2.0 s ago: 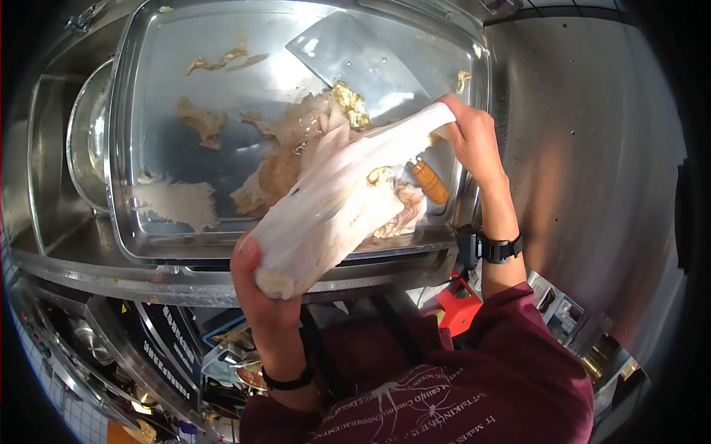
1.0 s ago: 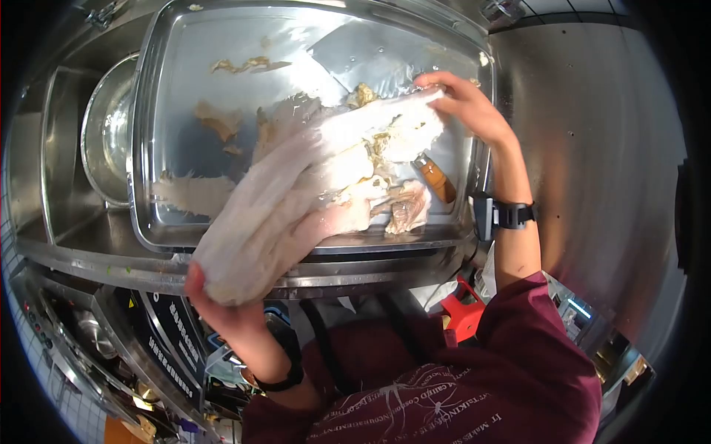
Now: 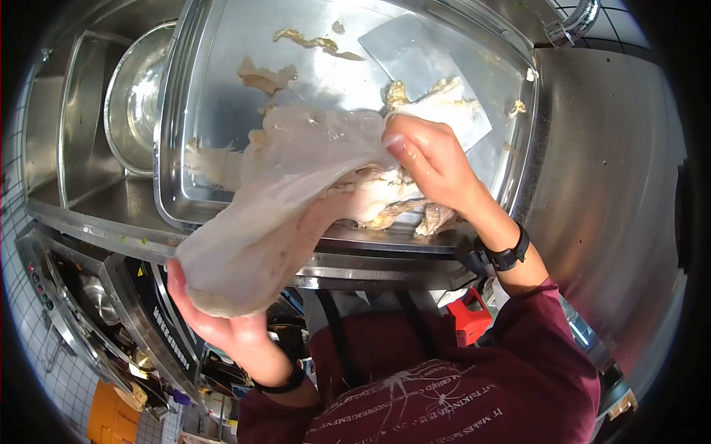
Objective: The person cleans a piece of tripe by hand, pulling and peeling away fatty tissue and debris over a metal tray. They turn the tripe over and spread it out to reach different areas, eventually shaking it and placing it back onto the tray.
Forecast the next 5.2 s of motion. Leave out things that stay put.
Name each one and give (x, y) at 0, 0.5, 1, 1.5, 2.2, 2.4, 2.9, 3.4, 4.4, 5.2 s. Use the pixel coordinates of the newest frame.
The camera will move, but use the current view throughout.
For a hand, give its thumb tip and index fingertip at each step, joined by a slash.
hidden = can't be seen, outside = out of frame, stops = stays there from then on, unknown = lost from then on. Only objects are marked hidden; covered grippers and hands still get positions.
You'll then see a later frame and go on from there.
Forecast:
large pale piece of tripe: (302, 186) (332, 175) (360, 162) (375, 163) (356, 177) (342, 180) (331, 167) (330, 154) (306, 157) (327, 149)
left hand: (241, 283)/(174, 255) (176, 257)/(199, 229) (211, 260)/(243, 227) (302, 230)/(332, 181) (296, 167)/(324, 154) (268, 160)/(306, 153) (220, 161)/(261, 135) (234, 124)/(274, 104) (185, 124)/(215, 113) (295, 161)/(310, 169)
right hand: (388, 145)/(392, 147) (438, 94)/(436, 114) (487, 85)/(485, 95) (470, 124)/(462, 95) (393, 228)/(389, 218) (389, 260)/(370, 248) (384, 312)/(370, 304) (410, 153)/(373, 153) (477, 250)/(460, 247) (460, 135)/(372, 133)

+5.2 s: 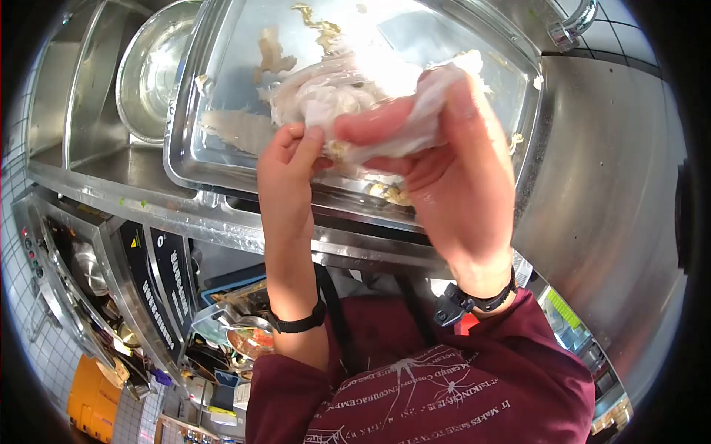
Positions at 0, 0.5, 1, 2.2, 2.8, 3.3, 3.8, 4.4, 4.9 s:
large pale piece of tripe: (350, 105) (323, 125) (315, 113) (349, 121) (383, 138) (385, 156) (391, 145) (418, 157) (435, 197)
left hand: (313, 124)/(325, 134) (216, 147)/(229, 134) (237, 132)/(253, 124) (306, 126)/(311, 73) (312, 101)/(316, 95) (327, 64)/(360, 62) (341, 45)/(383, 46) (378, 69)/(409, 65) (400, 139)/(408, 139)
right hand: (471, 83)/(399, 80) (450, 112)/(433, 104) (316, 187)/(337, 164) (395, 207)/(397, 216) (488, 81)/(444, 93) (493, 41)/(454, 79) (460, 60)/(438, 93) (523, 124)/(515, 176) (621, 96)/(600, 123)

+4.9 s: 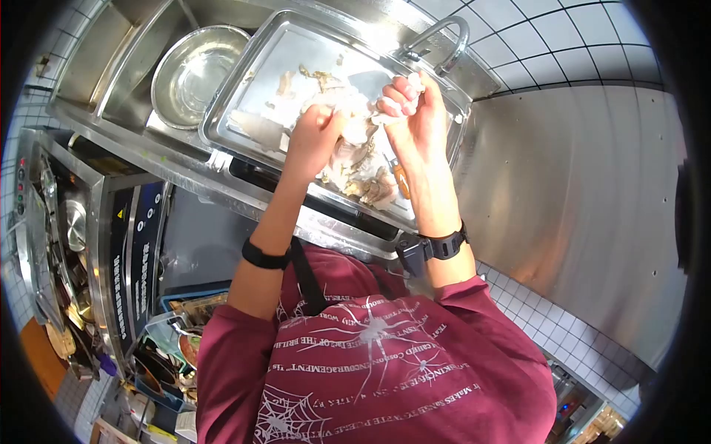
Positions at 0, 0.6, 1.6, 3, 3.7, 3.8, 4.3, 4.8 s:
large pale piece of tripe: (353, 133) (349, 126) (340, 110) (340, 109) (356, 123) (344, 117) (344, 122) (351, 118)
left hand: (341, 114)/(346, 119) (350, 150)/(358, 139) (308, 107)/(325, 103) (305, 84)/(316, 81) (303, 83)/(316, 85) (309, 84)/(322, 86) (325, 113)/(325, 120) (314, 100)/(318, 89)
right hand: (426, 73)/(414, 85) (419, 72)/(417, 92) (342, 142)/(340, 119) (342, 152)/(341, 145) (386, 184)/(384, 180) (363, 154)/(365, 144) (355, 137)/(355, 137) (339, 159)/(349, 158)

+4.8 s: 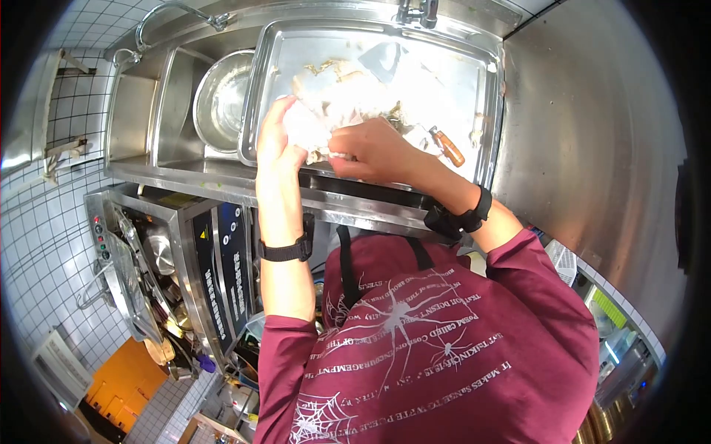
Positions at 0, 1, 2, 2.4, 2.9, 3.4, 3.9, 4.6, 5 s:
large pale piece of tripe: (339, 113) (360, 116) (342, 115) (338, 123) (327, 114) (324, 110) (332, 110) (347, 103) (346, 105)
left hand: (295, 111)/(300, 97) (302, 76)/(315, 77) (274, 87)/(294, 81) (266, 100)/(261, 84) (243, 98)/(266, 82) (249, 98)/(270, 86) (310, 114)/(327, 132) (312, 131)/(324, 132) (319, 123)/(334, 120)
right hand: (338, 157)/(351, 152) (408, 123)/(410, 125) (350, 162)/(362, 160) (372, 198)/(376, 196) (357, 114)/(356, 107) (317, 148)/(317, 138) (324, 133)/(322, 132) (333, 159)/(337, 149) (346, 153)/(348, 150)

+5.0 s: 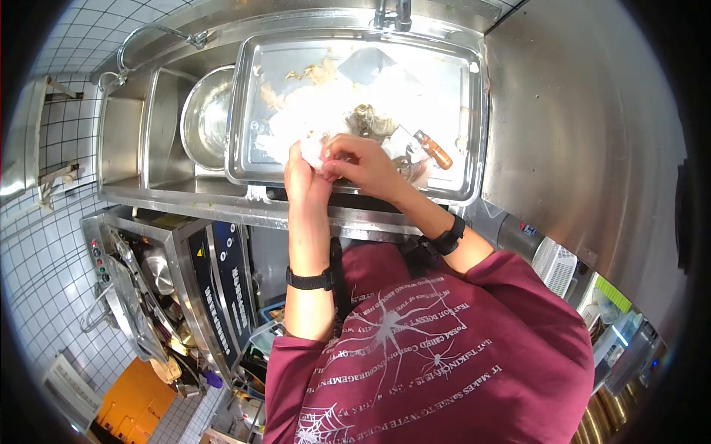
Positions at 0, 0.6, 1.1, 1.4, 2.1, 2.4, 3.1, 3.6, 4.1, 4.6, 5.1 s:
large pale piece of tripe: (325, 118) (319, 126) (329, 133) (324, 140) (328, 136) (328, 132) (322, 128) (297, 126) (307, 116) (308, 111) (314, 115)
left hand: (300, 138)/(315, 134) (322, 148)/(336, 154) (294, 168)/(303, 156) (288, 167)/(304, 155) (278, 163)/(288, 154) (273, 151)/(285, 143) (297, 99)/(310, 90) (349, 129)/(330, 103) (338, 132)/(331, 123) (340, 124)/(335, 111) (316, 130)/(327, 129)
right hand: (327, 168)/(330, 164) (340, 176)/(337, 170) (339, 191)/(341, 182) (334, 200)/(335, 192) (364, 185)/(363, 181) (364, 164)/(362, 167) (374, 63)/(364, 65) (367, 74)/(353, 72) (367, 67)/(356, 68) (330, 75)/(330, 80) (325, 82)/(325, 86)

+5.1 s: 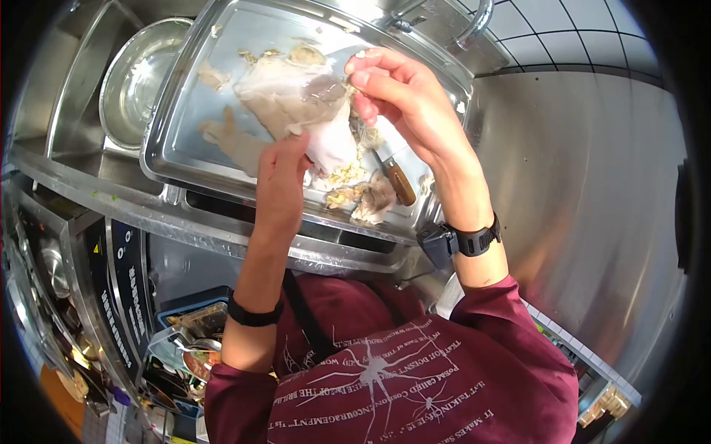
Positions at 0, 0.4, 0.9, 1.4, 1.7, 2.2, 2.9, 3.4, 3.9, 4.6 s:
large pale piece of tripe: (311, 113) (309, 106) (309, 115) (309, 122) (322, 127) (311, 134) (298, 145) (308, 140) (276, 145) (249, 145)
left hand: (300, 133)/(314, 136) (317, 132)/(330, 137) (271, 161)/(272, 172) (272, 194)/(279, 190) (296, 202)/(297, 194) (298, 208)/(315, 202) (254, 213)/(263, 218) (241, 215)/(256, 223) (165, 226)/(172, 213) (185, 236)/(185, 223)
right hand: (361, 74)/(354, 79) (352, 98)/(343, 100) (251, 140)/(248, 133) (298, 188)/(302, 174) (304, 195)/(320, 181) (315, 180)/(320, 198) (376, 160)/(370, 176) (393, 144)/(387, 158) (455, 126)/(447, 133) (297, 133)/(291, 116)

